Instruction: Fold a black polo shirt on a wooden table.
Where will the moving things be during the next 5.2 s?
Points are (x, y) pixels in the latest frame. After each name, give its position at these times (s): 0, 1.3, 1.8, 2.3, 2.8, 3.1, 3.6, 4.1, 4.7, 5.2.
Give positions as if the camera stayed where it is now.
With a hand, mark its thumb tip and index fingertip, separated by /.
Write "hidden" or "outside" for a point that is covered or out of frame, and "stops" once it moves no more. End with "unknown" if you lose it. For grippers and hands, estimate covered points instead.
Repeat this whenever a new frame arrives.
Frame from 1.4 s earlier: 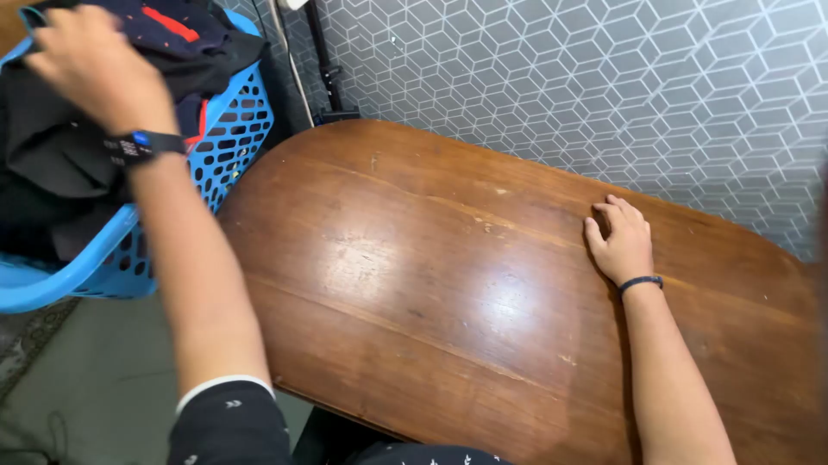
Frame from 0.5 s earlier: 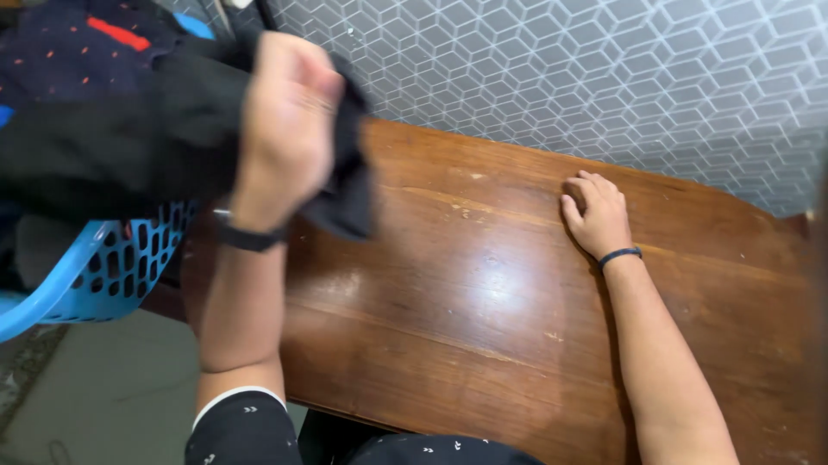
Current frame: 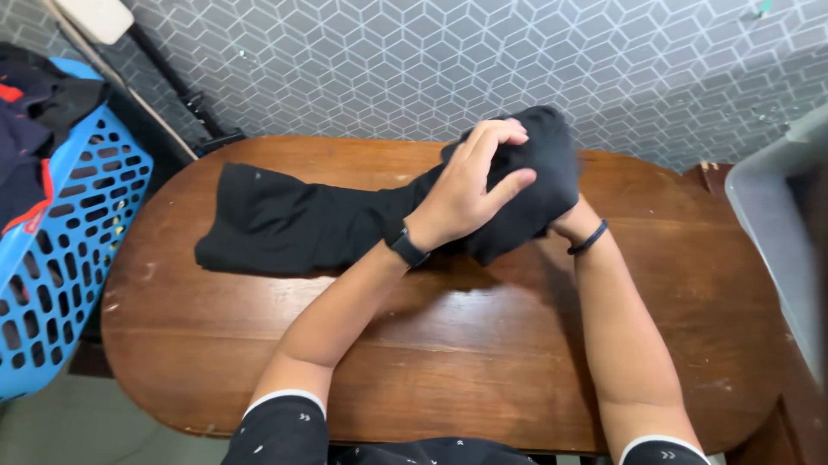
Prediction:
black polo shirt: (414, 207) (474, 205) (452, 206) (463, 227) (473, 207) (460, 200) (448, 199) (553, 208) (559, 215) (495, 209)
left hand: (530, 176)/(521, 139) (462, 141)/(477, 146) (439, 139)/(454, 142) (466, 173)/(480, 148) (446, 147)/(444, 137) (444, 138)/(440, 127) (525, 226)/(530, 195) (510, 233)/(516, 179) (476, 188)/(513, 148) (387, 128)/(395, 124)
right hand: (499, 187)/(500, 143) (565, 161)/(555, 149) (494, 240)/(488, 208) (498, 225)/(503, 171) (520, 211)/(523, 185) (508, 204)/(505, 173) (467, 220)/(466, 197) (492, 196)/(493, 178) (550, 216)/(551, 208) (584, 146)/(581, 144)

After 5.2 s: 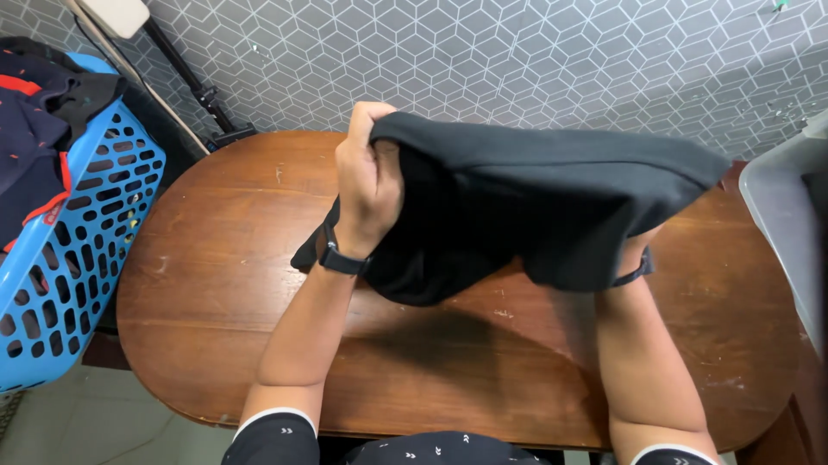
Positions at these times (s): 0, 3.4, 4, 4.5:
black polo shirt: (498, 207) (464, 283) (458, 294) (454, 298)
left hand: (391, 124)/(399, 120) (279, 130)/(263, 95) (316, 189)/(301, 164) (337, 170)/(340, 156)

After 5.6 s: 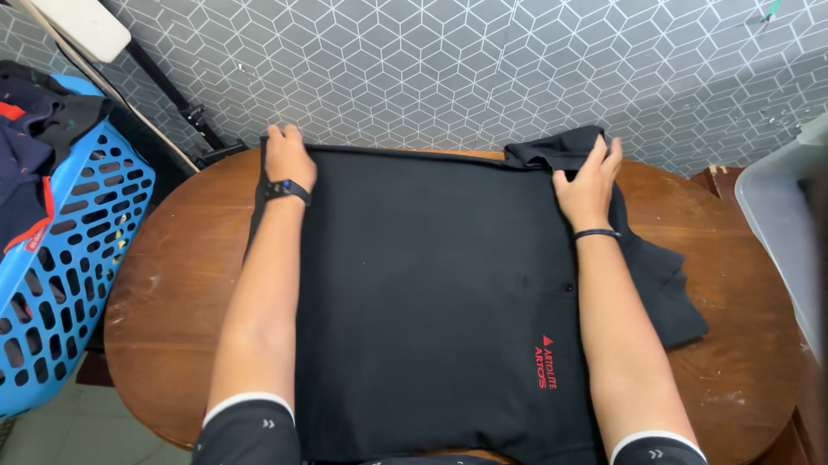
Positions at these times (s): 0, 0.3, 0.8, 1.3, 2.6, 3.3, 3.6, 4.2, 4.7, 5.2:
black polo shirt: (453, 297) (459, 300) (456, 296) (460, 294) (456, 296) (459, 296) (457, 298) (457, 296) (458, 295) (458, 323)
left hand: (300, 152)/(301, 138) (429, 206)/(411, 173) (402, 218)/(396, 187) (309, 193)/(298, 176) (477, 198)/(470, 170) (365, 169)/(365, 148) (354, 167)/(348, 142) (304, 151)/(299, 135) (275, 162)/(276, 152) (254, 250)/(257, 242)
right hand: (556, 166)/(599, 131) (495, 183)/(495, 154) (497, 205)/(497, 181) (560, 186)/(571, 168) (534, 198)/(538, 190) (594, 179)/(602, 175) (602, 159)/(621, 138) (623, 134)/(622, 136) (689, 155)/(669, 150) (718, 240)/(701, 237)

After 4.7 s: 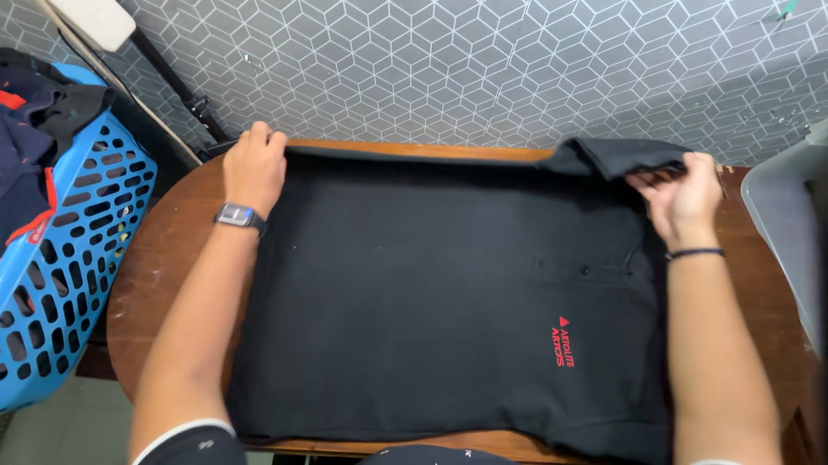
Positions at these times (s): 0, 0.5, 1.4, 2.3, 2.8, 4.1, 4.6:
black polo shirt: (459, 291) (460, 318) stops
left hand: (279, 156)/(280, 147) (258, 244)/(261, 236) (436, 241)/(434, 230) (483, 235)/(487, 220) (479, 234)/(488, 217) (351, 223)/(346, 190) (282, 206)/(284, 186)
right hand: (689, 155)/(669, 150) (715, 239)/(699, 236) (697, 293)/(681, 284) (518, 246)/(517, 222) (572, 235)/(608, 219) (513, 258)/(517, 217) (512, 257)/(518, 216)

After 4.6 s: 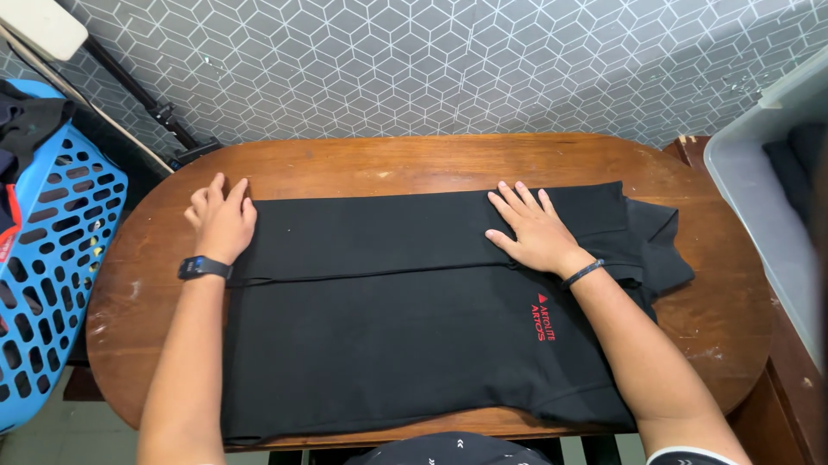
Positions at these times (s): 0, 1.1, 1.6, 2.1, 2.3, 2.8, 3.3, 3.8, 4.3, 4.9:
black polo shirt: (446, 304) (451, 306) (452, 306) (452, 308) (450, 306) (448, 304) (446, 290) (446, 275) (444, 272) (438, 240)
left hand: (253, 204)/(253, 183) (469, 250)/(470, 208) (348, 215)/(336, 182) (309, 210)/(302, 181) (306, 209)/(301, 182) (298, 204)/(298, 181) (293, 195)/(294, 176) (281, 175)/(284, 166) (327, 210)/(309, 179) (321, 178)/(296, 145)
right hand: (489, 236)/(491, 195) (484, 246)/(494, 193) (486, 246)/(496, 195) (557, 201)/(559, 182) (599, 189)/(605, 177) (618, 189)/(618, 179) (605, 172)/(612, 162) (602, 163)/(610, 153) (572, 182)/(575, 167) (566, 159)/(576, 138)

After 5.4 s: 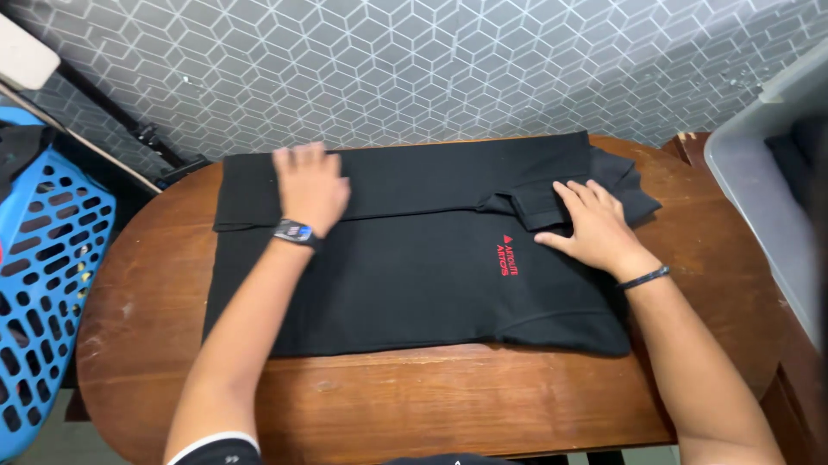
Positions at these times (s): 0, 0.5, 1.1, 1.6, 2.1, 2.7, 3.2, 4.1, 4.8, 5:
left hand: (346, 182)/(330, 159) (540, 164)/(543, 154) (573, 168)/(572, 139) (573, 177)/(577, 140) (578, 179)/(582, 139) (482, 212)/(495, 178) (517, 269)/(514, 232) (507, 233)/(512, 232) (497, 269)/(504, 254) (497, 270)/(508, 257)
right hand: (542, 235)/(559, 182) (585, 231)/(571, 207) (585, 256)/(580, 251) (566, 196)/(569, 181) (585, 145)/(584, 130) (559, 162)/(567, 159) (538, 182)/(542, 183) (532, 191)/(537, 188) stops

